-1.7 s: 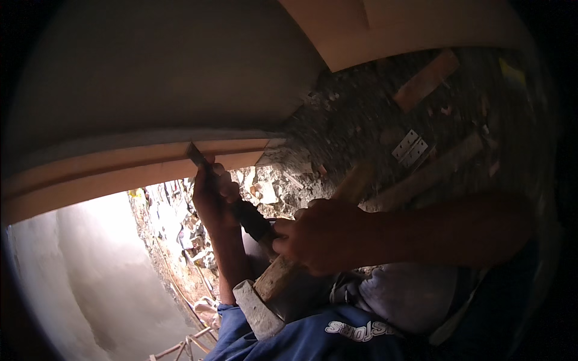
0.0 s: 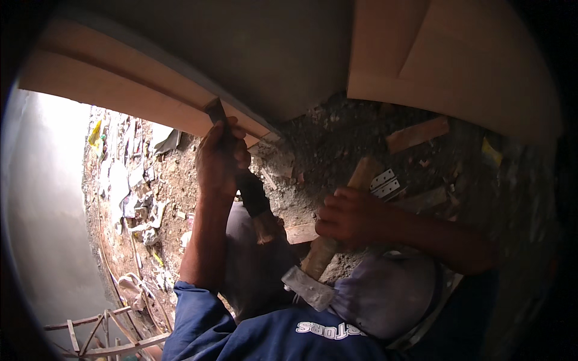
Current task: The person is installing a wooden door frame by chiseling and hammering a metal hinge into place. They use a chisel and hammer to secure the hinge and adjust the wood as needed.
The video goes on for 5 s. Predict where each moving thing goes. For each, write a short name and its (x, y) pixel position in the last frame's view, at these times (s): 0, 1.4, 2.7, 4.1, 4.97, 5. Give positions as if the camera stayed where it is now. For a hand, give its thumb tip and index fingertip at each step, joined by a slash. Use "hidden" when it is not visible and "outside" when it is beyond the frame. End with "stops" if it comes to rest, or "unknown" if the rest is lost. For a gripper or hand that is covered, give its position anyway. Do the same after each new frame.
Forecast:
wooden-handled hammer: (334, 233) (327, 224) (323, 228) (321, 237) (320, 224) (319, 220)
right hand: (330, 237)/(327, 228) (320, 233)/(320, 211) (321, 237)/(315, 220) (317, 245)/(311, 227) (317, 226)/(313, 216) (316, 226)/(313, 214)

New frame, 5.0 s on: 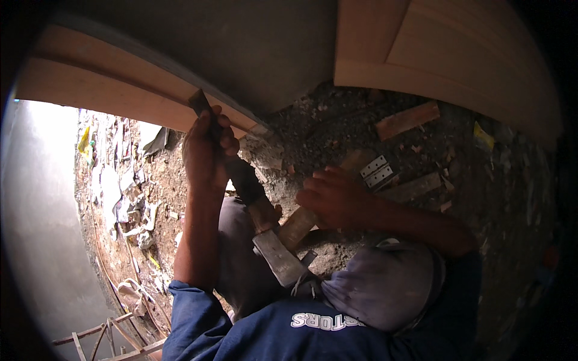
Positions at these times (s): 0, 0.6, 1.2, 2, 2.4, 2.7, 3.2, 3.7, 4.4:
chisel with black-wrapped handle: (234, 165) (229, 170) (234, 166) (255, 189) (261, 180) (257, 175) (252, 171) stops
wooden-handled hammer: (312, 212) (307, 224) (320, 235) (335, 223) (330, 213) (325, 196) (317, 188) (316, 185) (316, 183)
left hand: (205, 114)/(217, 109) (205, 115)/(214, 113) (205, 113)/(217, 108) (240, 143)/(253, 146) (240, 132)/(258, 141) (239, 123)/(250, 135) (233, 120)/(243, 135) (226, 123)/(236, 134) (226, 123)/(240, 132)
right hand: (310, 218)/(306, 207) (300, 236)/(300, 220) (307, 241)/(307, 231) (329, 222)/(324, 202) (307, 222)/(299, 203) (285, 217)/(280, 198) (280, 213)/(275, 197) (280, 213)/(276, 194) (282, 208)/(276, 195)

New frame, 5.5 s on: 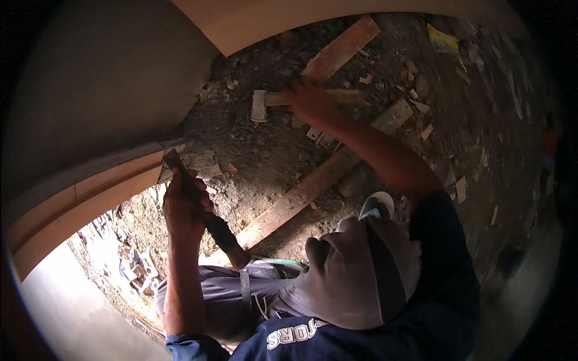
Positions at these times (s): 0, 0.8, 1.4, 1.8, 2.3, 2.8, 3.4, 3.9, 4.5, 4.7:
chisel with black-wrapped handle: (205, 210) (130, 261) (125, 245) (117, 225) (118, 222) stops
wooden-handled hammer: (305, 98) (287, 98) stops
metal door hinge: (322, 134) (305, 131) (109, 171) (94, 176) (83, 183) stops
left hand: (172, 170)/(191, 173) (100, 243)/(105, 243) (94, 230)/(89, 234) (92, 203)/(79, 217) (88, 195)/(83, 218) (86, 194)/(80, 217) (101, 196)/(83, 218) (86, 194)/(83, 218) stops
right hand: (292, 107)/(284, 92) (306, 144)/(301, 133) (103, 175)/(98, 161) (91, 181)/(86, 167) (87, 187)/(81, 175) (85, 189)/(81, 176) (84, 189)/(79, 177) (84, 187)/(79, 174) (85, 190)/(81, 178) (86, 192)/(85, 175)

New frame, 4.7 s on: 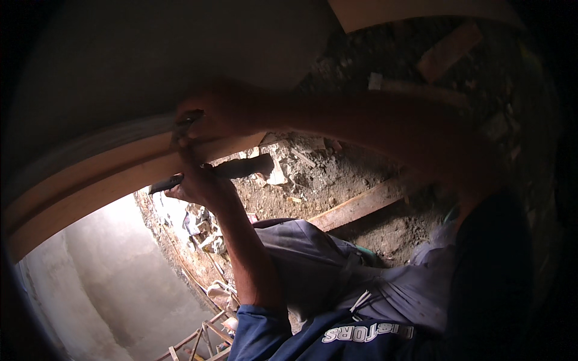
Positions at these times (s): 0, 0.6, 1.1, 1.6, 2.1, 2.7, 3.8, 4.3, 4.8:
metal door hinge: (186, 126) (185, 121) (183, 121) (179, 122) (190, 123) (203, 115) (205, 117) stops
left hand: (182, 143)/(171, 167) (182, 140)/(171, 157) (188, 142)/(163, 159) (188, 145)/(160, 161) (176, 144)/(174, 156) (185, 140)/(169, 167) stops
right hand: (188, 139)/(187, 122) (201, 124)/(193, 107) (198, 127)/(194, 108) (196, 126)/(189, 110) (203, 121)/(199, 102) (213, 118)/(216, 110) (216, 112)/(211, 102) stops

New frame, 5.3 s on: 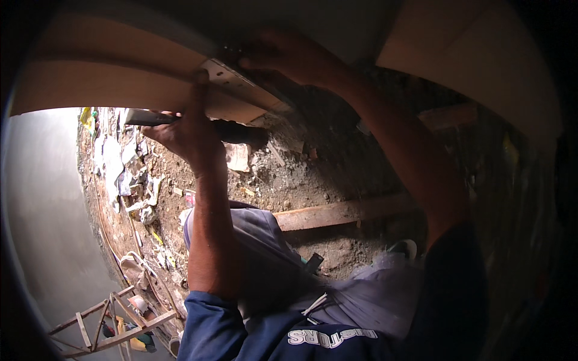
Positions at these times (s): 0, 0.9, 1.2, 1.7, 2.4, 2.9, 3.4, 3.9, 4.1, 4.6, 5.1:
chisel with black-wrapped handle: (201, 127) (196, 126) (199, 126) (199, 123) (197, 122) (190, 122) (196, 123) stops
metal door hinge: (228, 66) (237, 65) (233, 65) (226, 65) (215, 56) (211, 57) (236, 66) (233, 68) (234, 68) (223, 74) (217, 70)
green pencil: hidden hidden hidden hidden hidden hidden hidden hidden hidden (359, 76) (283, 104)
left hand: (205, 76)/(156, 98) (209, 74)/(157, 97) (206, 75)/(155, 96) (202, 73)/(159, 96) (186, 91)/(163, 71) (180, 86)/(151, 77) (207, 69)/(156, 95) (203, 74)/(155, 98) (205, 74)/(154, 99) (190, 79)/(155, 98) (189, 79)/(156, 94)
right hand: (242, 68)/(243, 50) (254, 91)/(255, 57) (251, 91)/(252, 48) (244, 98)/(250, 100) (233, 104)/(232, 87) (237, 96)/(238, 88) unknown

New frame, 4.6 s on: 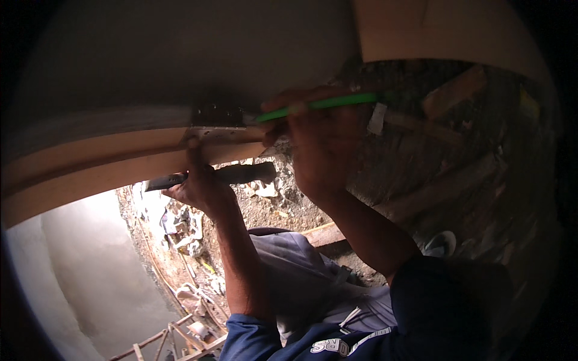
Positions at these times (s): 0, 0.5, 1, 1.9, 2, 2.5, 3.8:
chisel with black-wrapped handle: (212, 177) (212, 176) (206, 175) (207, 175) (206, 175) (207, 175) (294, 195)
metal door hinge: (218, 125) (212, 121) (210, 119) (210, 118) (209, 118) (210, 114) (338, 137)
green pencil: (316, 106) (279, 137) (270, 153) (269, 151) (270, 151) (268, 154) (340, 115)
left hand: (189, 142)/(168, 160) (189, 141)/(169, 155) (194, 139)/(169, 155) (189, 137)/(170, 155) (190, 137)/(167, 155) (193, 136)/(169, 156) (275, 158)/(278, 158)
right hand: (314, 107)/(308, 94) (266, 139)/(269, 132) (256, 154)/(251, 144) (255, 151)/(250, 137) (254, 151)/(250, 137) (256, 154)/(251, 144) (340, 134)/(344, 126)

